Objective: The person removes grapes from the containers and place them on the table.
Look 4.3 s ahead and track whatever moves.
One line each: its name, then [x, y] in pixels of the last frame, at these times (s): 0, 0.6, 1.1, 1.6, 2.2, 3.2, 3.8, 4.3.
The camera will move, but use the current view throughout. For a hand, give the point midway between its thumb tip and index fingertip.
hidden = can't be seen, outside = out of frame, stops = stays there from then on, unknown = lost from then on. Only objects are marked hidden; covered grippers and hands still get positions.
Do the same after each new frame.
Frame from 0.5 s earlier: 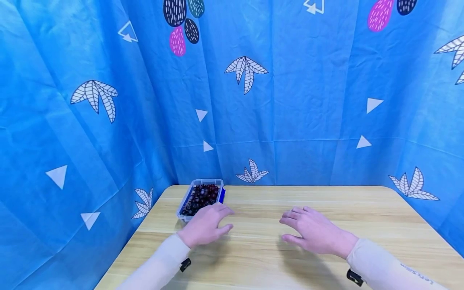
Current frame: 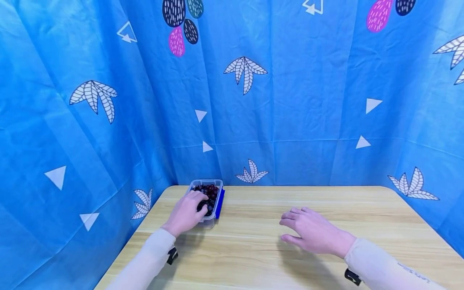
bunch of black grapes: [197, 209] [197, 209] [197, 209] [198, 209] [199, 209] [198, 209] [200, 209] [207, 215]
left hand: [204, 203] [182, 198] [178, 201] [180, 200] [180, 199] [180, 200] [181, 201] [187, 205]
right hand: [278, 232] [279, 233] [275, 233] [255, 224] [227, 205] [211, 197] [213, 198] [220, 203]

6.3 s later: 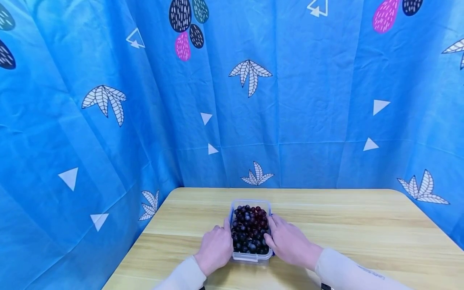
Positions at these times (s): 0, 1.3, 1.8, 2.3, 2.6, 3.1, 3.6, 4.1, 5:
left hand: [225, 229] [232, 222] [237, 217] stops
right hand: [264, 226] [270, 230] [270, 230] [269, 227] [262, 225] [246, 238] [240, 247] [240, 249] [243, 253]

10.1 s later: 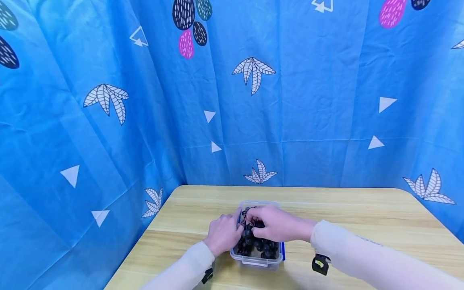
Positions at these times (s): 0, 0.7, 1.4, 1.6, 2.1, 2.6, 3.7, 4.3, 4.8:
bunch of black grapes: [257, 241] [256, 229] [270, 215] [277, 212] [293, 214] [302, 225] [306, 243] [304, 236] [302, 236]
right hand: [247, 230] [248, 215] [265, 199] [272, 196] [287, 199] [295, 211] [298, 224] [297, 214] [297, 213]

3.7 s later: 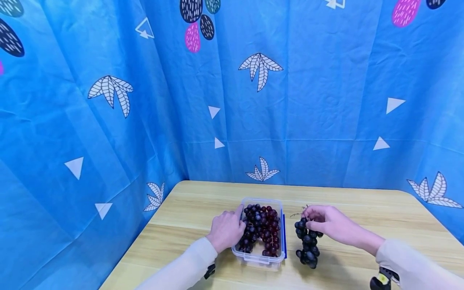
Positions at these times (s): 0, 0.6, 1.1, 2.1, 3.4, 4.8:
bunch of black grapes: [308, 242] [306, 236] [304, 235] stops
right hand: [301, 223] [300, 213] [299, 212] [291, 213] [297, 213] [298, 210]

